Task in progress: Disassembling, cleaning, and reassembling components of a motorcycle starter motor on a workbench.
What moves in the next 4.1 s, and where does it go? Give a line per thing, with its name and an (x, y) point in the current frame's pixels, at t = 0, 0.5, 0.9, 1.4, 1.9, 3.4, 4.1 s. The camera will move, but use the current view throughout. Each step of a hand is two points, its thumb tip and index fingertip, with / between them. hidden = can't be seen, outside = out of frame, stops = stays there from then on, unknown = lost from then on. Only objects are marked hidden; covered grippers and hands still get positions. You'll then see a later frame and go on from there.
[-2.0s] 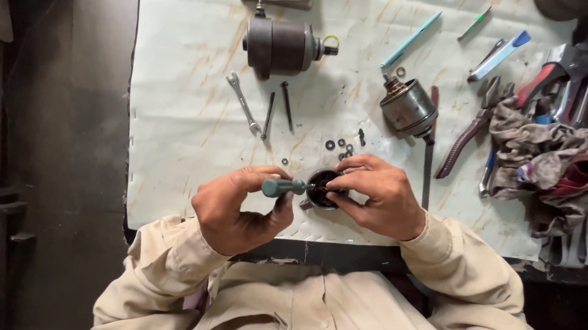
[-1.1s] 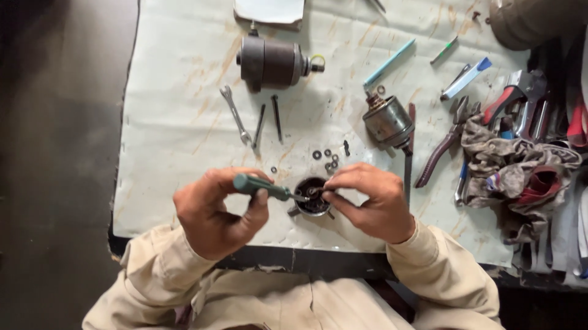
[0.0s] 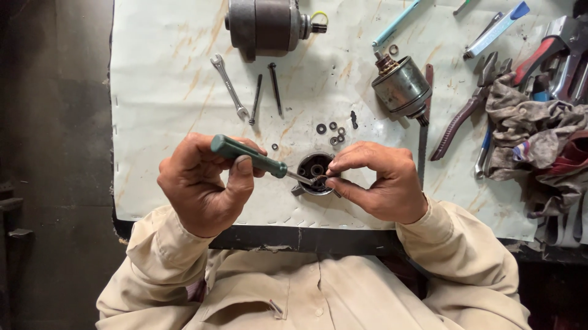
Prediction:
green-handled screwdriver: (263, 162) (266, 165) (278, 176) (266, 175) (255, 187) (283, 185) (283, 184)
left hand: (249, 161)/(234, 149) (255, 164)/(238, 152) (275, 176)/(258, 166) (262, 178)/(244, 167) (251, 193)/(229, 179) (288, 188)/(270, 175) (288, 188)/(272, 175)
right hand: (329, 183)/(334, 167) (329, 183)/(333, 171) (329, 183)/(333, 171) (327, 181)/(333, 171) (323, 180)/(327, 172) stops

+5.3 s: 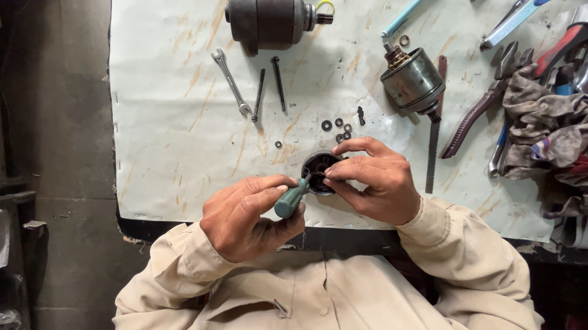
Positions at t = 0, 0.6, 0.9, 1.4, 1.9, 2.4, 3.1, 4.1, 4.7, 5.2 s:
green-handled screwdriver: (294, 195) (299, 199) (299, 202) (303, 194) (297, 196) (278, 196) (275, 194) (261, 197) (267, 217) (273, 210)
left hand: (303, 202)/(283, 185) (306, 204)/(288, 187) (305, 207)/(285, 190) (301, 206)/(288, 197) (295, 214)/(274, 199) (273, 212)/(228, 200) (265, 208)/(213, 199) (254, 213)/(205, 199) (277, 244)/(221, 231) (282, 240)/(256, 218)
right hand: (328, 180)/(331, 173) (329, 181)/(332, 171) (330, 181)/(332, 171) (331, 180)/(334, 172) (330, 180)/(334, 171) (342, 174)/(348, 164) (346, 173)/(358, 164) (332, 179)/(339, 174) (322, 183)/(323, 180) (323, 189)/(317, 182)

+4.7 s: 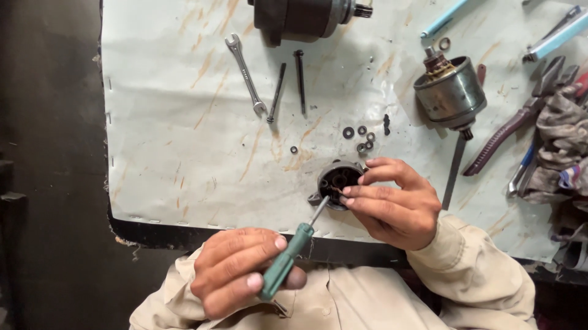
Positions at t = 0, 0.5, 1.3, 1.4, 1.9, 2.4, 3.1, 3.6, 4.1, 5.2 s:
green-handled screwdriver: (296, 246) (301, 235) (301, 235) (301, 235) (302, 232) (303, 233) (306, 232) (306, 233) (310, 227) (308, 211)
left hand: (303, 273)/(248, 267) (310, 270)/(284, 246) (312, 262)/(284, 248) (312, 262)/(284, 247) (313, 258)/(285, 246) (316, 259)/(288, 248) (317, 259)/(295, 243) (307, 249)/(286, 255) (320, 263)/(288, 262) (307, 242)/(288, 247)
right hand: (348, 198)/(352, 198) (346, 201)/(344, 196) (348, 202)/(343, 193) (348, 202)/(343, 193) (346, 202)/(342, 194) (345, 200)/(342, 192) (344, 198)/(343, 193) (344, 197)/(345, 192) (344, 195)/(346, 191) (345, 200)/(349, 195)

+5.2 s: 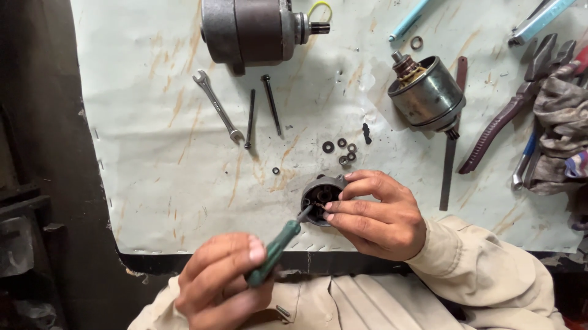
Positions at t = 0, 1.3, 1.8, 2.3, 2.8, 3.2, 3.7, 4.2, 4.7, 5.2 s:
green-handled screwdriver: (283, 240) (293, 246) (291, 236) (285, 229) (273, 224) (272, 222) (279, 231) (272, 223) (277, 228) (279, 233)
left hand: (287, 268)/(258, 283) (302, 272)/(276, 286) (302, 260)/(277, 272) (290, 261)/(273, 267) (279, 254)/(250, 263) (277, 256)/(250, 264) (269, 266)/(257, 272) (267, 253)/(242, 259) (270, 271)/(252, 260) (254, 273)/(242, 252)
right hand: (331, 216)/(331, 213) (331, 212)/(330, 206) (325, 215)/(330, 204) (317, 221)/(323, 208) (330, 227)/(322, 226) stops

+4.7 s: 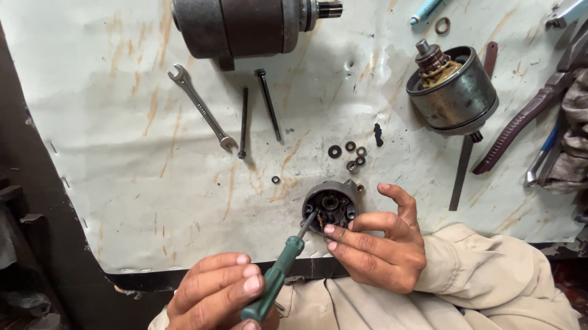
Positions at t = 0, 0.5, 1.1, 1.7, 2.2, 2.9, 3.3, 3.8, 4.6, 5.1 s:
green-handled screwdriver: (286, 258) (288, 258) (283, 259) (271, 285) (287, 267) (230, 271) hidden hidden hidden hidden
round metal starter motor end cap: (330, 208) (329, 206) (332, 203) (335, 201) (339, 194) (362, 197) (353, 208) (341, 215) (343, 206) (341, 204)
left hand: (281, 304)/(263, 309) (262, 305)/(248, 288) (258, 296)/(249, 290) (214, 313)/(225, 309) (247, 300)/(248, 295) (263, 272)/(259, 258) (362, 251)/(329, 185) (350, 238)/(322, 191) (345, 231)/(330, 182) (334, 233)/(312, 181)
right hand: (339, 238)/(335, 242) (338, 239)/(335, 240) (340, 242)/(337, 237) (347, 236)/(340, 235) (347, 234)/(343, 228) (366, 207)/(381, 210) (366, 209)/(389, 211) (385, 214)/(408, 212) (354, 217)/(351, 210) (356, 208)/(352, 200)

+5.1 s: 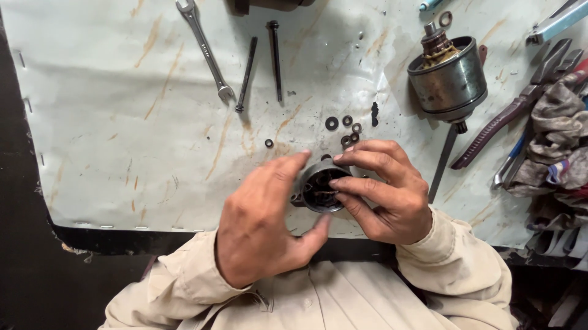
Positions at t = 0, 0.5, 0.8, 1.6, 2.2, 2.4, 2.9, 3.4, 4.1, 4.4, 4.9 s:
green-handled screwdriver: hidden (275, 271) (294, 244) (306, 241) (318, 241) (326, 234) (325, 227) (327, 234) (330, 220) (324, 214) (323, 207)
left hand: (317, 212)/(303, 151) (268, 314)/(230, 291) (297, 299)/(263, 272) (319, 289)/(294, 286) (341, 280)/(317, 283) (338, 278)/(333, 282) (330, 289)/(356, 287) (358, 278)/(334, 261) (352, 289)/(357, 268) (340, 274)/(339, 247) (334, 263)/(322, 224)
right hand: (338, 193)/(337, 180) (338, 194)/(340, 183) (340, 193)/(342, 182) (340, 194)/(343, 181) (338, 194)/(343, 182) (338, 195)/(343, 182) (339, 199)/(344, 185) (339, 198)/(344, 185) (348, 183)/(341, 163) (342, 186)/(332, 166) (333, 183)/(337, 173)

